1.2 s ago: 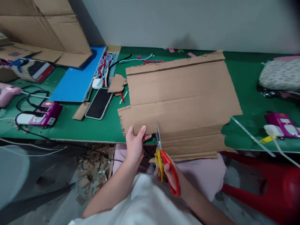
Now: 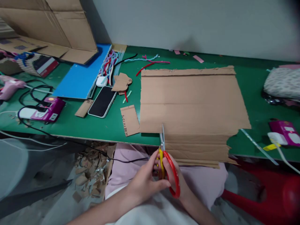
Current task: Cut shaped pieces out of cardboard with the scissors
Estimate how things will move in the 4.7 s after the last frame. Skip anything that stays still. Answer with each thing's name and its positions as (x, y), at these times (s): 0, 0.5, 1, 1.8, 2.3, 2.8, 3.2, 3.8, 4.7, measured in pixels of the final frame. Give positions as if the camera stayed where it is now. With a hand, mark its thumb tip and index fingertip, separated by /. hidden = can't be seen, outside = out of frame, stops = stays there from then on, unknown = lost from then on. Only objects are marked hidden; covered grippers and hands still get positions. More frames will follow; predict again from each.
large brown cardboard sheet: (193, 114) (193, 114) (191, 120) (191, 111) (187, 109) (188, 115) (186, 116) stops
red and yellow scissors: (165, 159) (165, 157) (166, 157) (170, 152) (171, 152) (173, 153) (172, 153) (172, 155) (170, 157)
left hand: (170, 183)/(163, 150) (166, 184)/(160, 150) (151, 117)/(141, 109) (156, 120)/(150, 112) (156, 116)/(148, 106) (156, 115)/(149, 103) (156, 117)/(148, 106) (156, 117)/(149, 105) (156, 118)/(149, 108)

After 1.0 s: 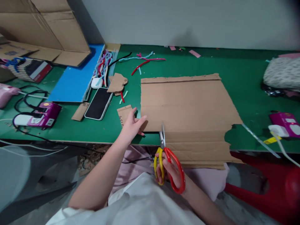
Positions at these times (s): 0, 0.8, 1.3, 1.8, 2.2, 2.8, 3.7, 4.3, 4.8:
large brown cardboard sheet: (188, 117) (188, 109) (184, 107) (185, 113) (184, 115) (187, 116) (186, 116) stops
red and yellow scissors: (165, 156) (169, 151) (170, 152) (172, 152) (170, 153) (171, 154) (169, 156) stops
left hand: (148, 117)/(138, 109) (153, 120)/(148, 112) (153, 116)/(145, 106) (153, 115)/(145, 103) (153, 116)/(145, 106) (153, 116)/(146, 104) (153, 117)/(146, 107) stops
right hand: (164, 158)/(156, 156) (173, 147)/(159, 151) (177, 150)/(160, 152) (192, 143)/(160, 157) (180, 144)/(159, 155) (189, 150)/(161, 161) (171, 153)/(159, 159) stops

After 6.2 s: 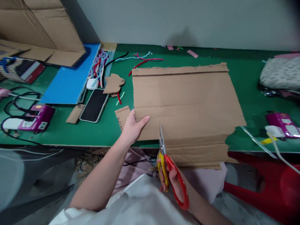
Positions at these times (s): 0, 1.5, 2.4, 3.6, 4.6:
right hand: (172, 170)/(157, 163) (163, 163)/(158, 163) (178, 167)/(160, 146) (165, 155)/(157, 150) (161, 157)/(158, 152)

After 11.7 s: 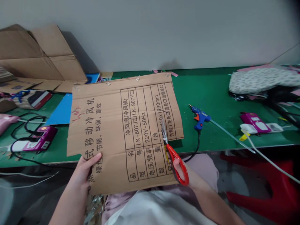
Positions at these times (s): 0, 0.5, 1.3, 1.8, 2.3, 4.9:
large brown cardboard sheet: (126, 133) (126, 135) (130, 138) (130, 139) (127, 135) (129, 144)
red and yellow scissors: hidden hidden (170, 154) (170, 154) hidden (178, 158)
left hand: (106, 157)/(101, 149) (107, 160)/(101, 151) (109, 157)/(105, 151) (111, 158)/(107, 151) (108, 160)/(103, 152) (94, 137)/(91, 129)

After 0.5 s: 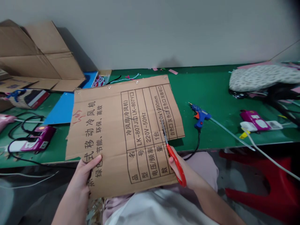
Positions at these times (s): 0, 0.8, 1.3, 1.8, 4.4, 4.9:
large brown cardboard sheet: (126, 134) (129, 137) (130, 138) (126, 134) (129, 143) (125, 145)
red and yellow scissors: hidden (170, 152) (170, 152) hidden (179, 156) (172, 153)
left hand: (106, 159)/(100, 150) (109, 156)/(104, 150) (111, 157)/(106, 151) (108, 160)/(102, 151) (93, 137)/(90, 128) (91, 139)/(88, 131)

